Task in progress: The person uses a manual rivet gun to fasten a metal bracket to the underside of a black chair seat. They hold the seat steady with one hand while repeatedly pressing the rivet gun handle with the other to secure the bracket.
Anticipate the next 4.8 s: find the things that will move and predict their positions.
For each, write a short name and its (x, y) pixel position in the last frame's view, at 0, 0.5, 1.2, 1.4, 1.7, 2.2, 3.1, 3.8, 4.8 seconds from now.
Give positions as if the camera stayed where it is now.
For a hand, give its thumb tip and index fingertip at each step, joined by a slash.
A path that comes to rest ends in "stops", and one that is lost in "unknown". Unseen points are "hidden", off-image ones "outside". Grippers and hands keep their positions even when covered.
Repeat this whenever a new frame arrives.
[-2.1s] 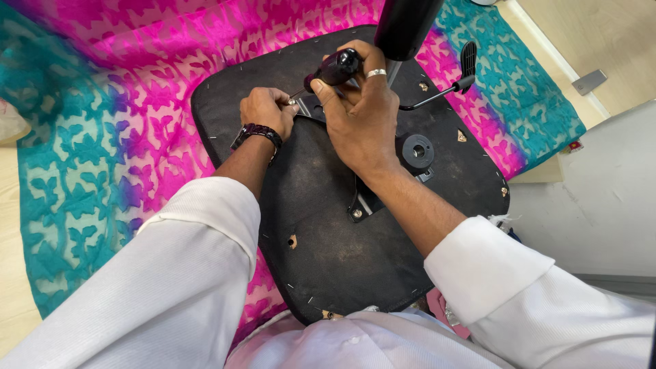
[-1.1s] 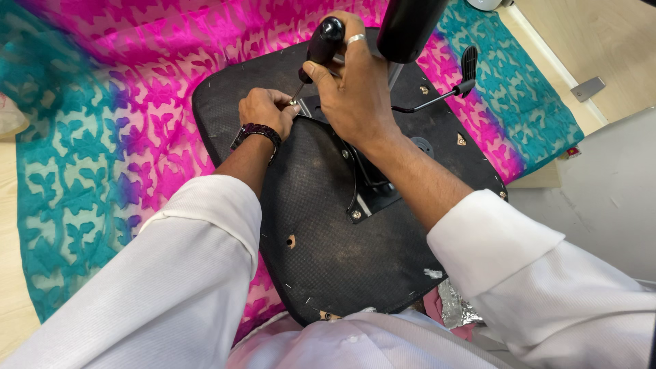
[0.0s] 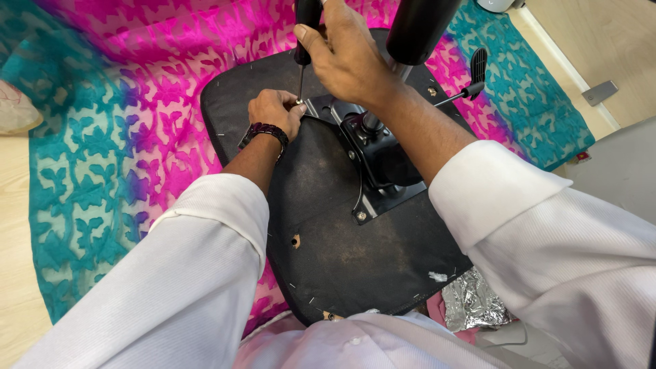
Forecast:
black-handled screwdriver: (304, 31) (303, 30) (297, 33) (296, 33) (298, 33) (294, 33) (294, 38) (301, 43) (295, 45)
left hand: (302, 108)/(298, 103) (303, 108)/(297, 102) (303, 108)/(298, 103) (303, 111)/(297, 103) (305, 111)/(297, 104) (303, 112)/(297, 109) (301, 113)/(295, 109) (298, 115)/(294, 109) (321, 157)/(291, 110)
right hand: (296, 24)/(305, 11) (295, 32)/(306, 24) (286, 38)/(296, 14) (287, 40)/(295, 17) (282, 37)/(294, 13) (281, 38)/(290, 14) (272, 41)/(294, 24) (293, 50)/(305, 6) (281, 56)/outside

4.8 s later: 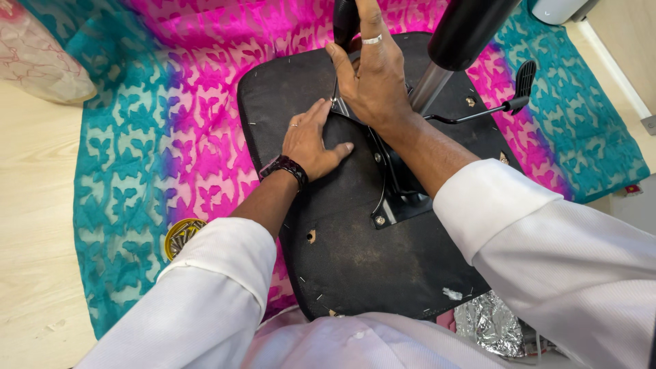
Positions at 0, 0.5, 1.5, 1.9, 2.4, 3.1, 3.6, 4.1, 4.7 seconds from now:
small silver screw: (333, 100) (321, 107) (322, 105) (326, 105) (328, 104) (336, 100) (343, 97) (340, 98) (331, 99)
left hand: (350, 147)/(328, 97) (349, 160)/(325, 106) (348, 156)/(327, 106) (348, 156)/(328, 105) (348, 158)/(329, 108) (350, 153)/(337, 106) (345, 157)/(334, 118) (342, 164)/(334, 130) (342, 170)/(339, 109)

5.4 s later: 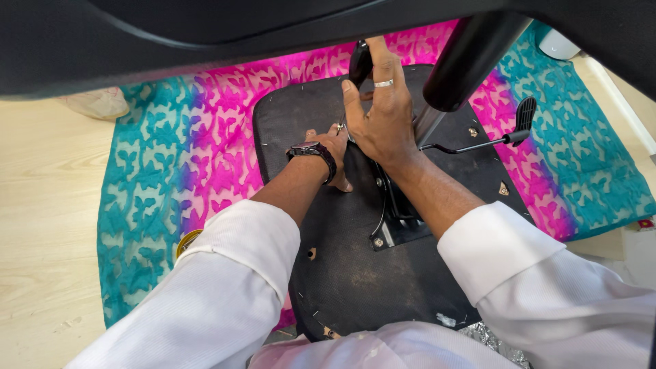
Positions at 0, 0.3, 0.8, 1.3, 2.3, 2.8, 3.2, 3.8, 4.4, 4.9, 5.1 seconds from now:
right hand: (348, 84)/(371, 36) (346, 82)/(368, 34) (346, 80)/(369, 34) (351, 80)/(376, 33) (339, 84)/(364, 38) (353, 82)/(380, 41) (349, 85)/(377, 40) (343, 85)/(368, 40) (345, 83)/(370, 34) (353, 70)/(381, 28) (349, 70)/(373, 25)

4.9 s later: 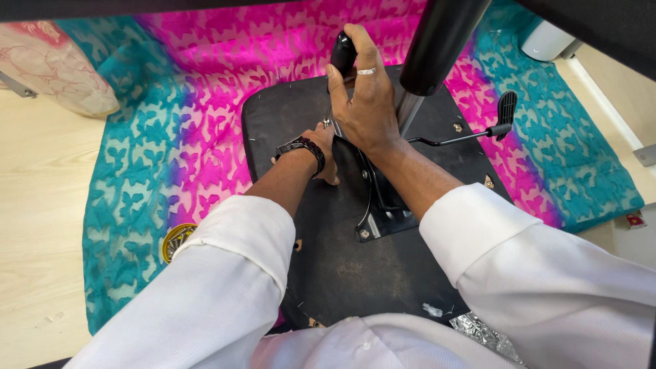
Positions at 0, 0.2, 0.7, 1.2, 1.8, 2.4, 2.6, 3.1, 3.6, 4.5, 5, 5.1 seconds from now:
black-handled screwdriver: (340, 64) (337, 64) (335, 69) (337, 75) (329, 71) stops
right hand: (328, 69)/(348, 27) (325, 69)/(341, 25) (330, 81)/(343, 29) (328, 78)/(354, 35) (316, 78)/(337, 27) (320, 79)/(344, 26) (319, 77)/(343, 27) (325, 79)/(345, 31) (318, 77)/(339, 28) stops

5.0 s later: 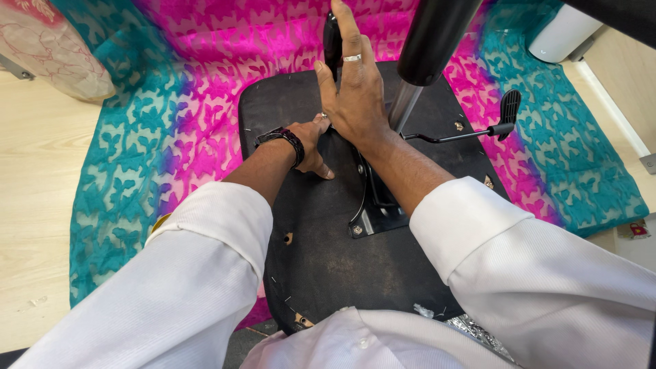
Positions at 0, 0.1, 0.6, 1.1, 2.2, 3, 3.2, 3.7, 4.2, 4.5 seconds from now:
right hand: (319, 63)/(342, 8) (321, 63)/(340, 10) (323, 60)/(342, 8) (323, 54)/(338, 12) (323, 54)/(342, 11) (327, 50)/(344, 8) (320, 54)/(335, 10) (328, 58)/(344, 10) (325, 62)/(340, 13) (323, 61)/(337, 14)

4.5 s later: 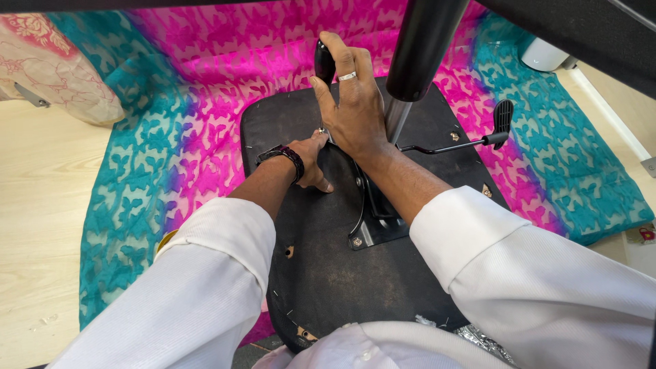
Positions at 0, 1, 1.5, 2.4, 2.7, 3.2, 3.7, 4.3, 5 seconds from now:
right hand: (317, 80)/(328, 37) (321, 74)/(333, 35) (323, 76)/(335, 31) (317, 80)/(333, 37) (320, 73)/(337, 35) (326, 75)/(341, 34) (320, 80)/(334, 31) (314, 82)/(327, 34) (317, 73)/(329, 37)

